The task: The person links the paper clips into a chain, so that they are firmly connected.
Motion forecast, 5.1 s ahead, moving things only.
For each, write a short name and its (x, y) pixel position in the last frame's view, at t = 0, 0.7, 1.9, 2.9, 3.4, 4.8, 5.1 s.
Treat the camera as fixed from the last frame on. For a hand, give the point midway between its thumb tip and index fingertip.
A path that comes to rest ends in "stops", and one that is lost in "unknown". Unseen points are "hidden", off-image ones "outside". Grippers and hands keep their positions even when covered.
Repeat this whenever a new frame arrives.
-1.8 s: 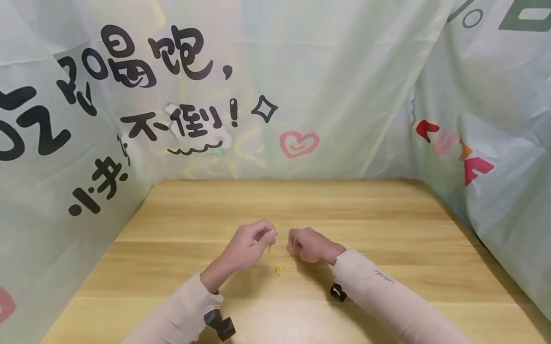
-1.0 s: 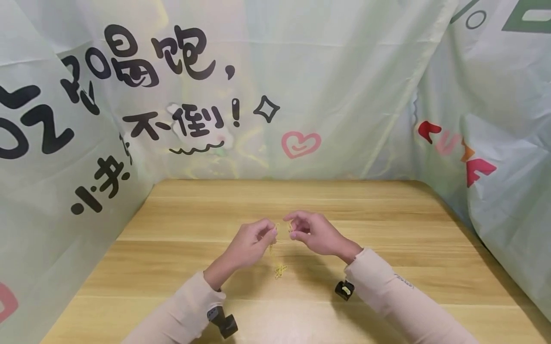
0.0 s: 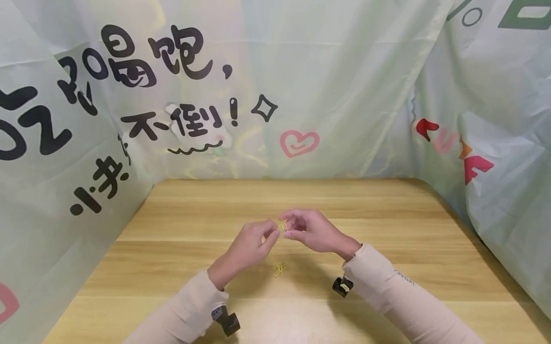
right hand: (285, 229) (289, 225) (285, 221) (282, 236) (286, 242) (291, 234) (291, 236)

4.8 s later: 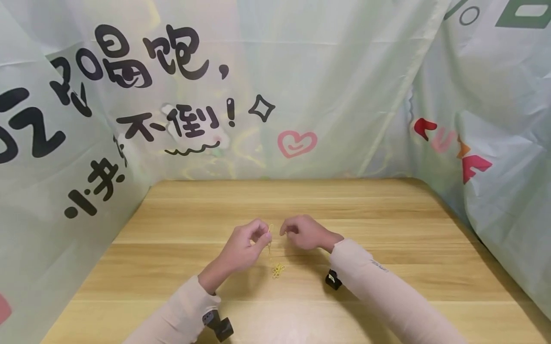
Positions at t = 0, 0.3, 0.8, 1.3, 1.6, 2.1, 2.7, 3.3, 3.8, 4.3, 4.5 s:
yellow paper clip chain: (275, 265) (275, 266) (276, 265) (275, 265) (276, 265) (277, 266) (277, 266) (277, 265) (278, 257) (280, 227) (280, 219)
yellow paper clip: (282, 239) (283, 237) (283, 228) (280, 231) (281, 233) (284, 233) (285, 230) (285, 224) (282, 205) (285, 178) (289, 167)
left hand: (275, 238) (275, 238) (275, 236) (279, 238) (279, 240) (280, 240) (282, 242) (283, 240) (293, 243) (294, 246) (294, 249)
right hand: (290, 235) (290, 237) (288, 228) (286, 229) (284, 227) (286, 224) (287, 223) (289, 216) (286, 198) (292, 166) (296, 154)

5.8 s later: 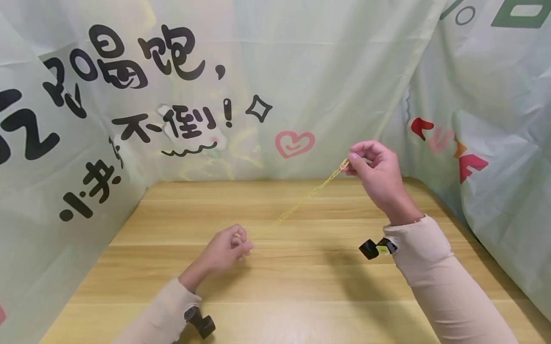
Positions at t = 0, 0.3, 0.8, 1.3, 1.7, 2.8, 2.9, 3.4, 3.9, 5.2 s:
yellow paper clip chain: (293, 209) (295, 218) (294, 221) (291, 242) (288, 255) (280, 257) (279, 257) (278, 258) stops
yellow paper clip: (344, 164) (351, 185) (358, 200) (348, 215) (332, 225) hidden hidden hidden hidden hidden
left hand: (254, 246) (243, 246) (234, 240) (236, 239) (244, 237) (254, 227) (255, 227) (262, 224) (267, 224) (275, 227)
right hand: (355, 154) (361, 175) (366, 194) (354, 207) (333, 213) (301, 223) (299, 224) (292, 224) (284, 226) (284, 226)

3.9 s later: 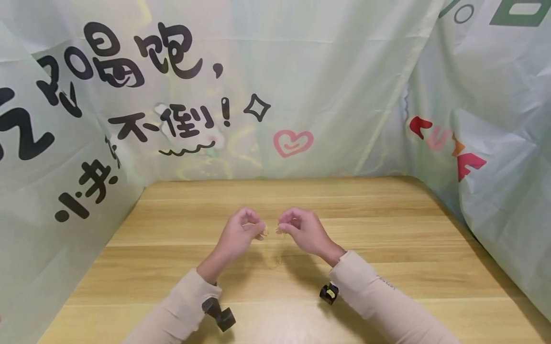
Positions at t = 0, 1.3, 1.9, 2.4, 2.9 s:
left hand: (266, 224) (273, 227) (274, 231) (271, 240) (274, 249)
right hand: (283, 226) (283, 225) (289, 228) (298, 235) (297, 248)

